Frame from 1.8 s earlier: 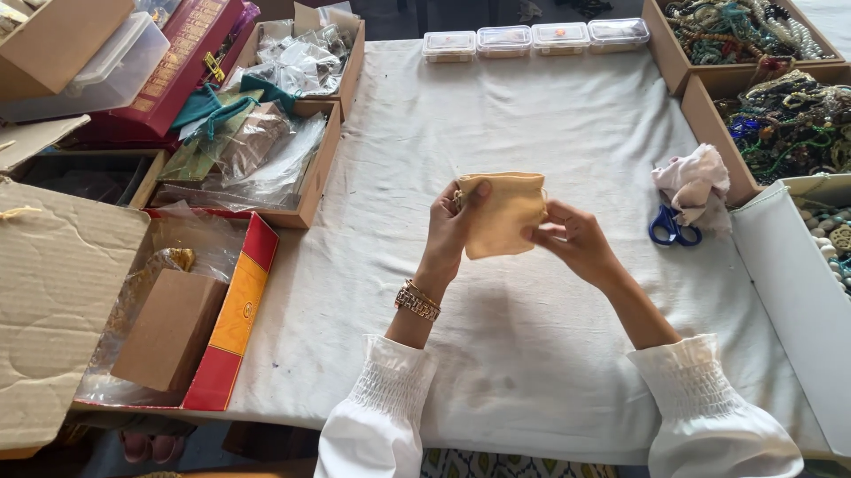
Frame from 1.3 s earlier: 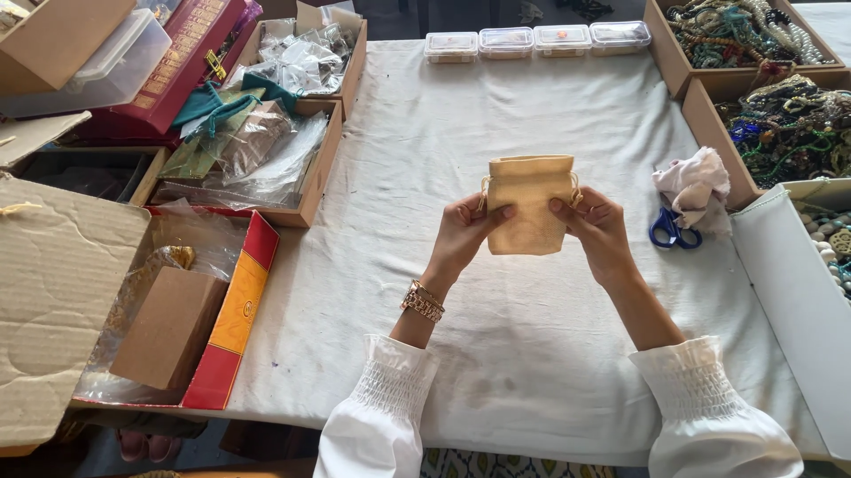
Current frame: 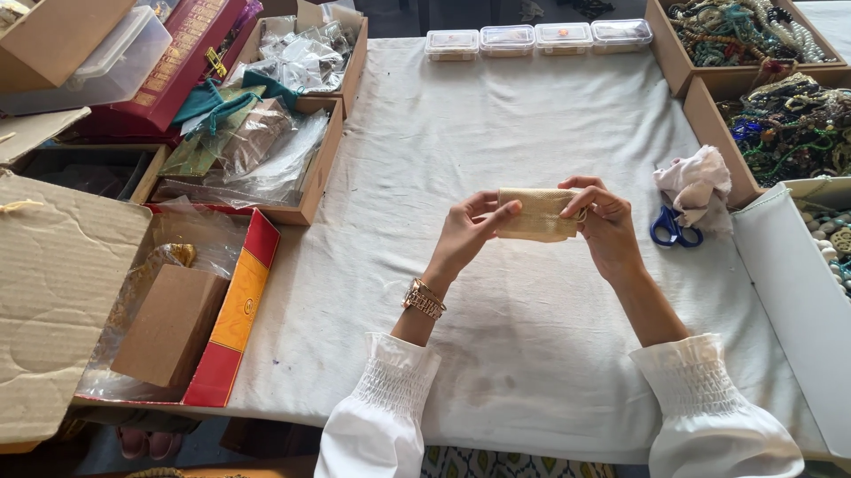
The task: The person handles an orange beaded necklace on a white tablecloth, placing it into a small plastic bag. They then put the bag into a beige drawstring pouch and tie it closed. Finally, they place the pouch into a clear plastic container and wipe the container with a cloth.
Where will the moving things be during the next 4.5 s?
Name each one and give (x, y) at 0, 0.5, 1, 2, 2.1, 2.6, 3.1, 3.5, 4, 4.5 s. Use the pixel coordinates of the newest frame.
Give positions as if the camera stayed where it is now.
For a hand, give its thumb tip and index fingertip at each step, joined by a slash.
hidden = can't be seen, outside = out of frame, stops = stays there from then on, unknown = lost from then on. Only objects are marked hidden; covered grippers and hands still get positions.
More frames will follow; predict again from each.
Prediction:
beige drawstring pouch: (536, 215) (529, 206) (530, 210) (527, 226) (525, 226) (539, 227) (536, 223) (534, 223) (532, 215) (454, 180)
left hand: (511, 207)/(509, 198) (507, 209)/(502, 199) (510, 214)/(503, 195) (495, 195)/(494, 189) (498, 201)/(492, 193) (521, 254)/(510, 237) (517, 232)/(496, 206) (528, 246)/(522, 223) (519, 217)/(504, 193) (454, 195)/(406, 175)
right hand: (568, 214)/(567, 215) (575, 192)/(554, 174) (548, 216)/(550, 186) (530, 240)/(523, 221) (526, 252)/(524, 225) (554, 237)/(558, 224) (554, 215)/(563, 195) (551, 216)/(563, 194) (552, 217)/(550, 208) (568, 201)/(565, 193)

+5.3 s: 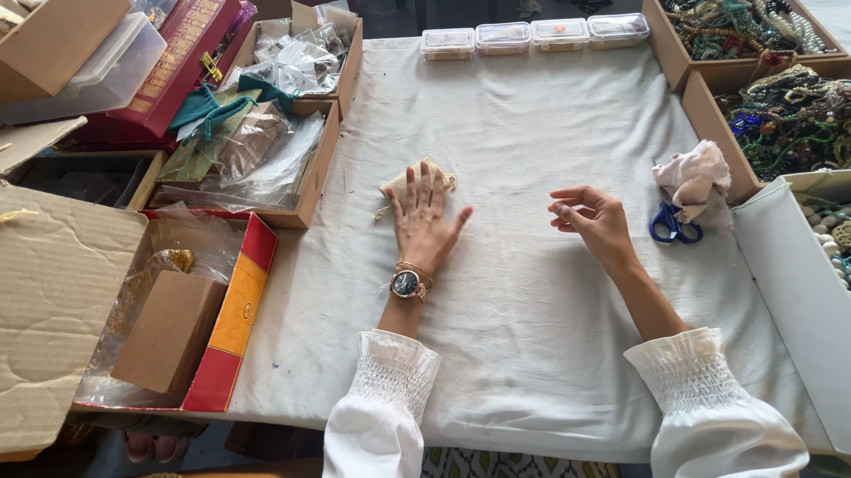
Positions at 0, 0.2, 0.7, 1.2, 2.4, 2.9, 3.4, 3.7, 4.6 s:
pale pink cloth: (693, 182) (693, 182) (693, 182) (648, 177) (610, 192) (611, 195) (598, 192) (594, 192) (565, 208)
clear plastic container with red sticker: hidden hidden hidden hidden hidden hidden outside (349, 332) (531, 249)
left hand: (468, 205)/(434, 163) (481, 217)/(440, 172) (579, 316)/(564, 252) (603, 305)/(599, 270) unknown
right hand: (555, 206)/(553, 195) (556, 206)/(554, 197) (587, 198)/(586, 186) (656, 191)/(651, 176) (586, 220)/(566, 205) (587, 223)/(566, 206) (577, 220)/(558, 203) (576, 221)/(559, 204) (575, 209)/(565, 189)

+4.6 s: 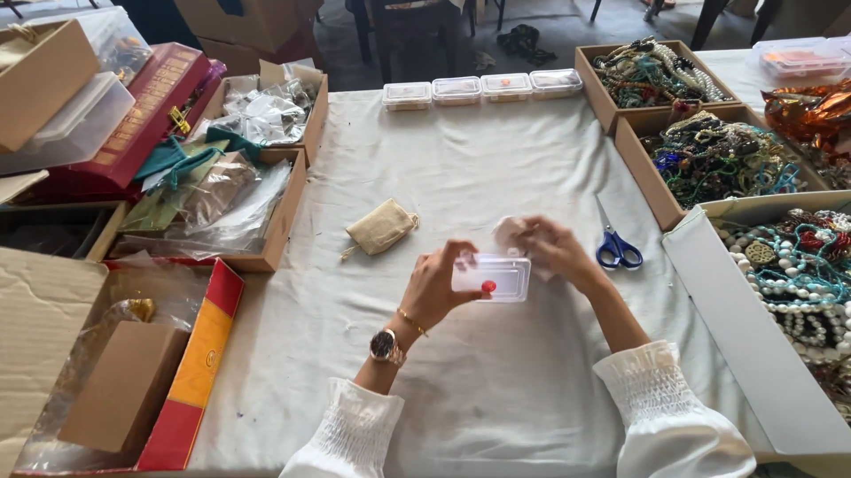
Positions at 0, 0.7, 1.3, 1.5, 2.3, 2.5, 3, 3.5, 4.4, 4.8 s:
pale pink cloth: (520, 239) (511, 248) (480, 272) (493, 268) (493, 256) (488, 269) (496, 274) (506, 260) (491, 263) (495, 257)
clear plastic container with red sticker: (492, 279) (472, 243) (478, 246) (475, 259) (476, 248) (481, 254) (493, 257) (503, 245) (495, 236) (492, 228)
left hand: (493, 295)/(473, 248) (475, 259)/(429, 232) (444, 242)/(452, 230) (443, 246)/(452, 237) (490, 285)/(430, 229) (501, 302)/(433, 232) (494, 295)/(439, 228) (493, 291)/(479, 243) (486, 289)/(473, 233) (489, 288)/(462, 223)
right hand: (530, 239)/(520, 221) (495, 246)/(509, 236) (480, 272)/(482, 255) (484, 283)/(475, 273) (498, 259)/(490, 242) (487, 269)/(481, 261) (488, 275)/(480, 262) (506, 259)/(497, 247) (496, 268)/(484, 255) (493, 261)/(483, 242)

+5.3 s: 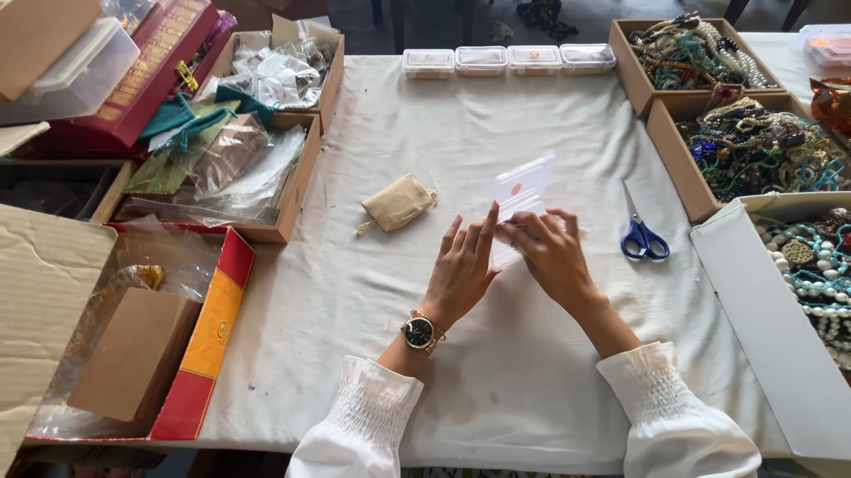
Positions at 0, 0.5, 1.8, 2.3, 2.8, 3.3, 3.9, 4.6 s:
pale pink cloth: (516, 236) (520, 250) (514, 251) (529, 238) (538, 241) (515, 238) (503, 248) (639, 226)
left hand: (502, 269)/(491, 204) (500, 267)/(494, 204) (497, 272)/(492, 220) (494, 270)/(487, 218) (494, 270)/(488, 218) (495, 271)/(486, 220) (487, 270)/(486, 220) (433, 213)/(410, 184)
right hand: (522, 243)/(500, 224) (513, 250)/(510, 245) (504, 259)/(503, 253) (498, 277)/(507, 229) (498, 267)/(540, 248) (515, 241)/(511, 229) (486, 279)/(487, 255) (569, 209)/(584, 195)

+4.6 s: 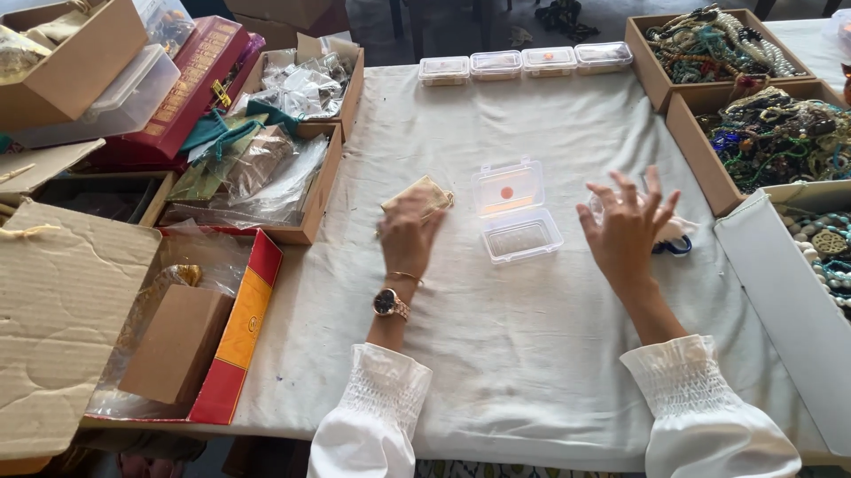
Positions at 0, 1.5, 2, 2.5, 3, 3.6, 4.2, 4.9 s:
beige drawstring pouch: (418, 198) (503, 225) (509, 225) (508, 230) (507, 230) (515, 225) (511, 211) (511, 222)
left hand: (444, 218)/(422, 191) (492, 241)/(471, 194) (465, 213)/(477, 214) (482, 228)/(473, 226) (484, 226)/(464, 203) (491, 232)/(467, 213) (490, 238)/(488, 213) (497, 246)/(491, 226)
right hand: (577, 208)/(591, 194) (529, 239)/(533, 205) (537, 228)/(535, 217) (532, 231)/(537, 194) (533, 225)/(536, 195) (541, 217)/(548, 194) (538, 221)/(538, 199) (535, 229)/(534, 215)

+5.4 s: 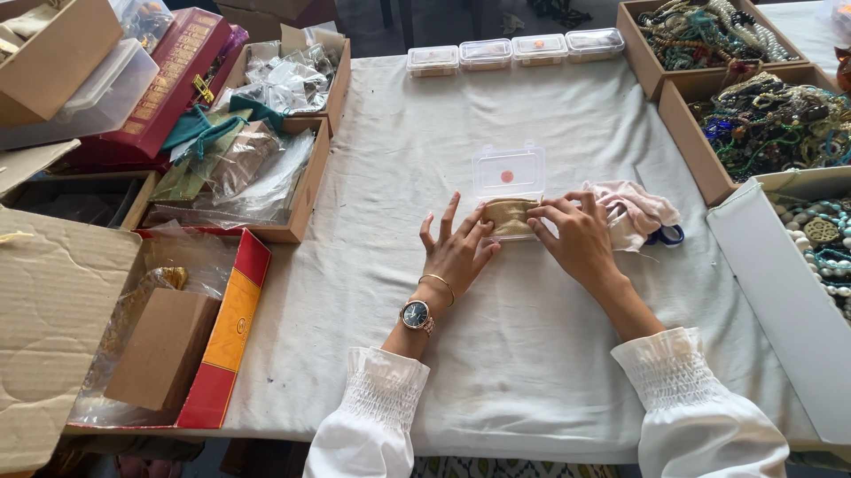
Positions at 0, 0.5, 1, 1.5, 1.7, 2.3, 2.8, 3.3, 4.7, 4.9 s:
clear plastic container with red sticker: (511, 207) (511, 207) (511, 207) (511, 207) (509, 211) (501, 216) (501, 217) (501, 219) (500, 227) (501, 231)
left hand: (498, 248)/(488, 228) (508, 255)/(489, 210) (489, 229)/(473, 199) (481, 228)/(473, 217) (481, 220)/(473, 212) (471, 226)/(461, 211) (469, 221)/(451, 209) (472, 228)/(456, 212) (471, 221)/(471, 213) (465, 212)/(467, 208)
right hand: (531, 223)/(532, 214) (529, 223)/(527, 206) (535, 219)/(535, 201) (537, 219)/(542, 207) (536, 221)/(536, 213) (527, 227)/(529, 212) (531, 222)/(536, 199) (534, 224)/(544, 180) (540, 225)/(523, 220) (547, 220)/(530, 206)

